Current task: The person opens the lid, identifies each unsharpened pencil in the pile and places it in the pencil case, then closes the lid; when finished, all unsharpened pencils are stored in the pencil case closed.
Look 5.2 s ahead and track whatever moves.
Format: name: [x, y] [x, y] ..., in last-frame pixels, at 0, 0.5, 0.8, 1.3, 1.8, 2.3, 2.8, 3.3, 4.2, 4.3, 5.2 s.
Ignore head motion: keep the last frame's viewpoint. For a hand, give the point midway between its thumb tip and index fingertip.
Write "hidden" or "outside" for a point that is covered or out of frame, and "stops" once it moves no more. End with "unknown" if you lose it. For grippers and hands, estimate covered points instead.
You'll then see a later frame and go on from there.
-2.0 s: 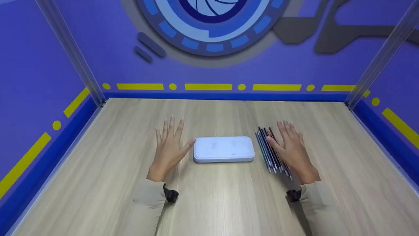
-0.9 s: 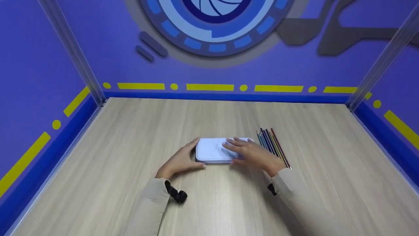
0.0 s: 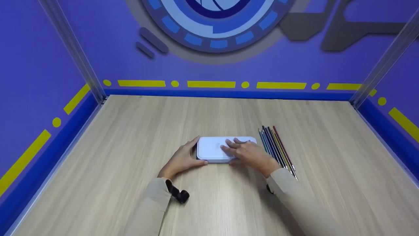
white hinged pencil case: [227, 149] [227, 149] [226, 149] [227, 148] [227, 148] [227, 147] [227, 141] stops
right hand: [227, 157] [228, 156] [229, 156] [235, 153] [249, 148] [252, 137] [255, 121] [257, 114] [254, 118] [254, 118] [269, 128]

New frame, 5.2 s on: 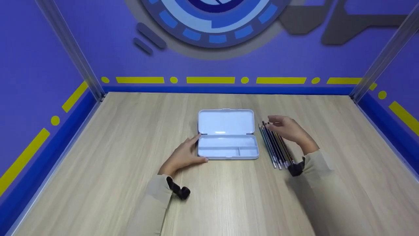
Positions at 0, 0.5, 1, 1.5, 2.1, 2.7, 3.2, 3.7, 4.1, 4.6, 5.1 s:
red pencil: [283, 137] [283, 137] [284, 143] [284, 141] [281, 137] [268, 127] [251, 128] [235, 130] [229, 133] [227, 136] [227, 141]
right hand: [269, 124] [284, 138] [287, 145] [288, 146] [286, 143] [275, 133] [259, 133] [242, 135] [237, 137] stops

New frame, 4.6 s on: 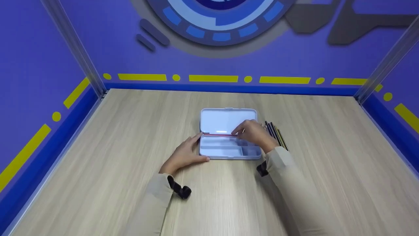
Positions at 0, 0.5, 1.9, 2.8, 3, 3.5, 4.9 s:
black pencil: [290, 155] [290, 155] [290, 155] [290, 155] [290, 154] [296, 151] [281, 137]
right hand: [238, 139] [240, 138] [281, 138] [290, 151] [290, 152] [295, 153] [284, 141]

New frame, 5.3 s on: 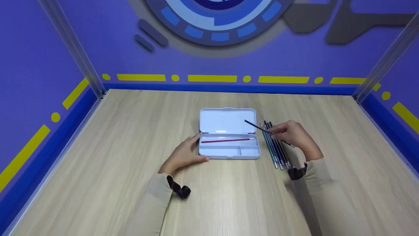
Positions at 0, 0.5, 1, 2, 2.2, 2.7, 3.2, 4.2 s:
black pencil: [269, 133] [253, 133] [238, 135] [229, 143] stops
right hand: [273, 136] [258, 136] [243, 139] [234, 140] [236, 140] [246, 137] [264, 136] [286, 146]

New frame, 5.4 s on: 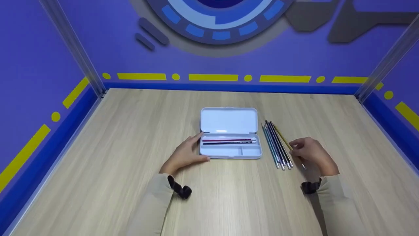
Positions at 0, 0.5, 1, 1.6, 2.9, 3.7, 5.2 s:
yellow pencil: [289, 146] [289, 144] [287, 137] [274, 132] [232, 134] [229, 143] [229, 143]
right hand: [292, 151] [292, 148] [291, 142] [279, 138] [242, 138] [242, 138] [284, 143]

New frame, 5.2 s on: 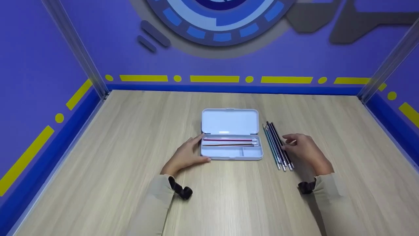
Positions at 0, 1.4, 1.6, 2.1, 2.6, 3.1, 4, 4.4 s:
dark gray pencil: [283, 145] [287, 144] [287, 142] [281, 136] [270, 131] [257, 130] [236, 135] [232, 136]
right hand: [285, 144] [289, 150] [289, 148] [287, 142] [278, 138] [266, 136] [245, 140] [242, 140]

